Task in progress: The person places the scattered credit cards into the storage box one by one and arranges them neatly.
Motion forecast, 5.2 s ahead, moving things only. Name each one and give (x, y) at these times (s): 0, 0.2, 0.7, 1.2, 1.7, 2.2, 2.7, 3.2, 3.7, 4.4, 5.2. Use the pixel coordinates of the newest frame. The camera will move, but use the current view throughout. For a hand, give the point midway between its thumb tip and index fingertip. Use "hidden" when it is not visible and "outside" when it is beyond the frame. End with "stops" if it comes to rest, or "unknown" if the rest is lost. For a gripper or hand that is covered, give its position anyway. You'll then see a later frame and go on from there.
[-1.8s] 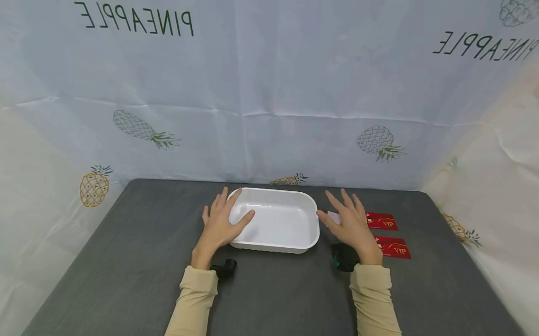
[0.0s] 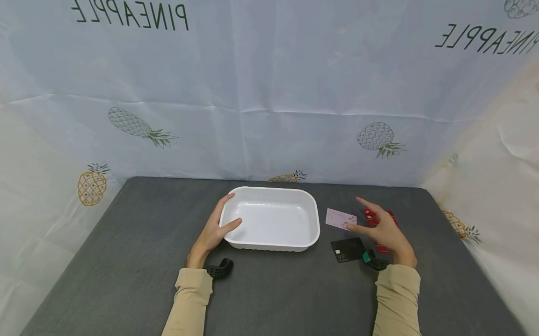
pink card: (341, 220) (341, 220) (341, 220) (341, 220) (341, 219) (341, 218) (339, 219) (339, 219) (339, 215) (341, 205) (328, 204)
right hand: (355, 214) (354, 218) (350, 222) (350, 224) (349, 225) (348, 223) (345, 221) (344, 222) (345, 219) (348, 211) (335, 209)

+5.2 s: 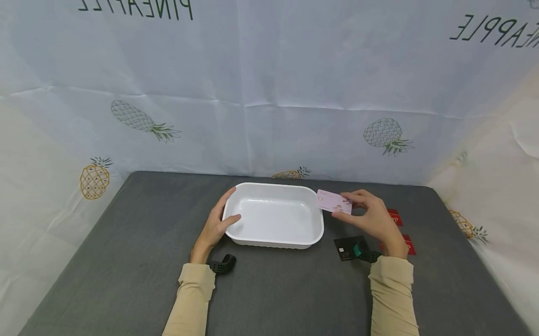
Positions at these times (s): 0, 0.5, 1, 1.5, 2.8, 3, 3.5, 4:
pink card: (334, 203) (317, 204) (287, 206) (275, 209) (256, 214) stops
right hand: (340, 207) (321, 208) (291, 210) (278, 212) (258, 215) stops

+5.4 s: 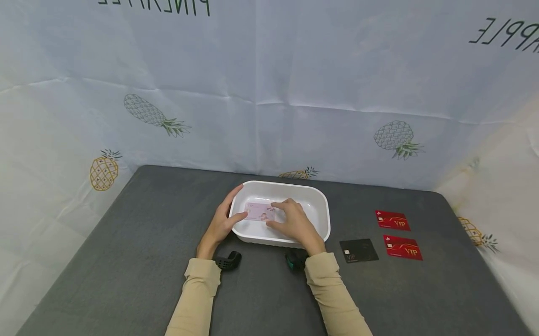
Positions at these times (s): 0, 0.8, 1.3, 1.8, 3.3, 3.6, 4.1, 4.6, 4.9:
right hand: (268, 216) (286, 223) (301, 231) (327, 242) (350, 253) stops

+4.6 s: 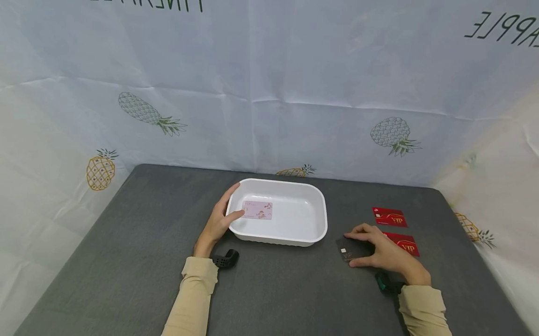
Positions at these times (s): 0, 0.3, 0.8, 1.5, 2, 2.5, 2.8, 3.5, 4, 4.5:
black card: (355, 249) (356, 248) (356, 245) (357, 235) (357, 228) (345, 214) (337, 211) (313, 207) (302, 205) (294, 204)
right hand: (349, 252) (349, 252) (349, 247) (351, 239) (350, 231) (339, 216) (332, 214) (307, 210) (296, 207) (289, 206)

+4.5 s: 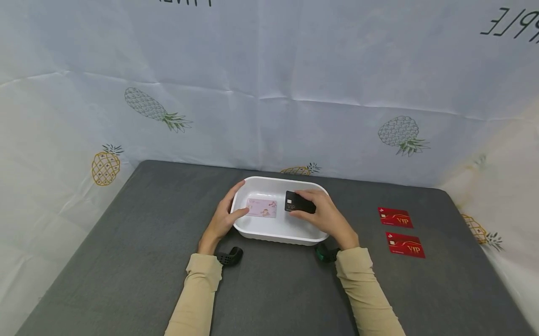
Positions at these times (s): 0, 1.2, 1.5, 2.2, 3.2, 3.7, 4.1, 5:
black card: (301, 203) (291, 210) stops
right hand: (294, 205) (286, 212) (286, 212) (286, 212) (285, 212) (286, 207) (293, 197) (342, 201)

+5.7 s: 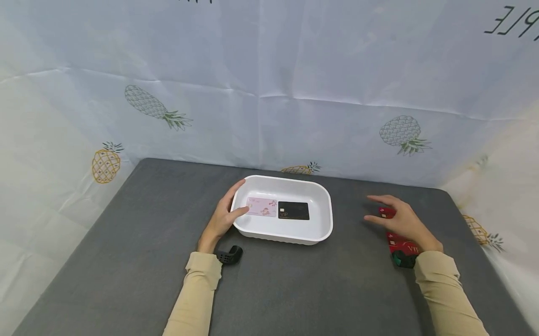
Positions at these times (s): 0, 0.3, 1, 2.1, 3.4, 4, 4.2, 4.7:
red VIP card: (391, 215) (391, 215) (396, 217) (396, 216) (396, 217) (384, 212) (380, 210) (369, 206)
right hand: (370, 210) (379, 215) (392, 219) (393, 219) (393, 220) (382, 215) (377, 213) (365, 208)

